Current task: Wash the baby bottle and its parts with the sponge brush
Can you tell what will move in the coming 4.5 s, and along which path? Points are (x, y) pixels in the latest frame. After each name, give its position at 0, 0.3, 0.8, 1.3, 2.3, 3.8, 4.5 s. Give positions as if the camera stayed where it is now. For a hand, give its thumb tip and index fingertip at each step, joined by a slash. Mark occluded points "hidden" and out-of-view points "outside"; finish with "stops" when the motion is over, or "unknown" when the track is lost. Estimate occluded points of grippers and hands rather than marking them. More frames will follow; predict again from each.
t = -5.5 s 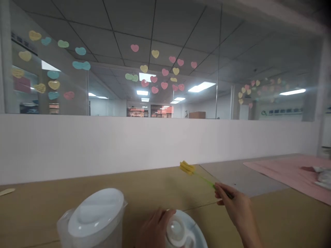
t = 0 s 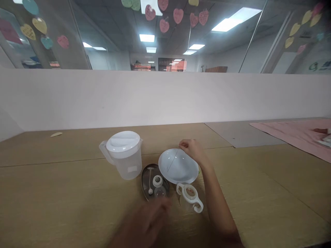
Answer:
thin wire straw brush: (173, 159) (174, 160) (176, 157) (175, 154) (209, 151) (184, 138) (202, 139)
clear bottle nipple with weighted straw: (150, 176) (150, 176) (153, 172) (169, 139) (174, 124) (173, 132) (169, 135)
left hand: (160, 206)/(161, 201) (148, 171)/(148, 174) (148, 171)/(150, 167) (164, 152)/(165, 156) (170, 143)/(174, 145) (175, 149)/(177, 150) (175, 150)/(180, 152)
right hand: (181, 146)/(179, 147) (178, 147)/(178, 148) (175, 147)/(174, 145) (176, 147)/(173, 144) (204, 148)/(195, 149) (193, 132)/(188, 139) (214, 127)/(209, 143)

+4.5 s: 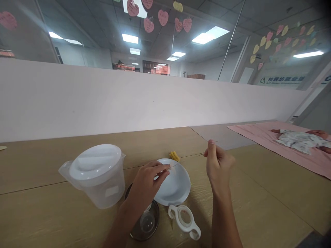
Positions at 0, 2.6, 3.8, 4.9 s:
thin wire straw brush: (199, 154) (183, 173) (202, 161) hidden
clear bottle nipple with weighted straw: (168, 168) (173, 167) (181, 168) (171, 169)
left hand: (168, 171)/(174, 172) (172, 170)/(175, 171) (179, 171)/(184, 174) (174, 170)/(177, 171)
right hand: (212, 142)/(207, 159) (184, 170)/(185, 174) (207, 151)/(213, 174) (290, 158)/(284, 178)

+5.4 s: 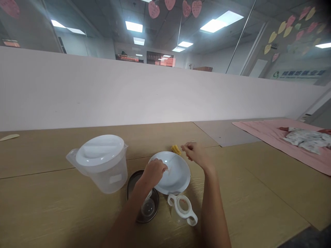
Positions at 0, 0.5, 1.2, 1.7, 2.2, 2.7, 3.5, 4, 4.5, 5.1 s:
clear baby bottle with white handles: (182, 210) (182, 210) (182, 210) (185, 208) (184, 206) (182, 203) stops
thin wire straw brush: (178, 156) (178, 160) (177, 164) (175, 168) stops
clear bottle nipple with weighted straw: (167, 169) (168, 180) (181, 166) (195, 176) (192, 177) (189, 180) (182, 199) stops
white bottle collar ring: (148, 194) (148, 194) (148, 194) (148, 194) (148, 194) (148, 194) (147, 193) (147, 194) (147, 193) (175, 163)
left hand: (164, 169)/(168, 172) (167, 177)/(171, 180) (176, 165)/(181, 164) (184, 207)/(189, 188) (183, 213)/(180, 201) (182, 212)/(180, 196) (148, 191)/(147, 188) (149, 192)/(150, 188) (145, 192)/(147, 188) (172, 168)/(176, 166)
right hand: (183, 145)/(186, 154) (184, 151)/(185, 153) (176, 170)/(173, 160) (190, 179)/(185, 165) (188, 179)/(183, 165) (185, 185)/(179, 164) (185, 182)/(177, 162) (186, 179)/(179, 160) (185, 175)/(180, 158) (165, 164)/(159, 161)

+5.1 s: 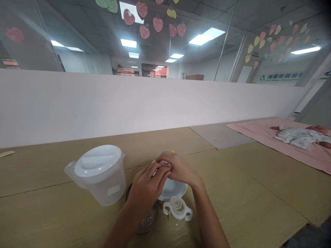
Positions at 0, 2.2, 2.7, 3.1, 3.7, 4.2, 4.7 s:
clear bottle nipple with weighted straw: (177, 205) (177, 205) (177, 205) (177, 205) (177, 205) (183, 204) (185, 206)
white bottle collar ring: (164, 166) (176, 189) (174, 191) (177, 193) (177, 201) (185, 218) (189, 231)
left hand: (166, 173)/(170, 171) (172, 181)/(175, 176) (176, 187)/(178, 170) (167, 199)/(169, 194) (171, 211)/(175, 204) (174, 215)/(178, 201) (173, 215)/(178, 202)

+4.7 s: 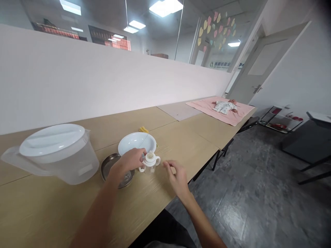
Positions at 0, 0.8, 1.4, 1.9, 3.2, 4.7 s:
clear baby bottle with white handles: (150, 165) (147, 162) (146, 165) (144, 168) (142, 171) (146, 169)
clear bottle nipple with weighted straw: (151, 156) (147, 152) (145, 153) (142, 156) (140, 160) (143, 160)
white bottle collar ring: (151, 159) (150, 158) (149, 160) (147, 163) (144, 167) (148, 166)
clear dome bottle cap: (126, 177) (126, 177) (126, 177) (126, 177) (136, 152) (146, 163)
left hand: (144, 167)/(147, 159) (142, 166)/(145, 160) (139, 168)/(144, 162) (128, 163)/(135, 153) (135, 155)/(138, 144) (144, 169)/(144, 156)
right hand: (165, 164)/(164, 167) (145, 161)/(150, 154) (143, 162)/(145, 157) (142, 166)/(145, 157) (137, 171)/(146, 160) (142, 171)/(146, 161)

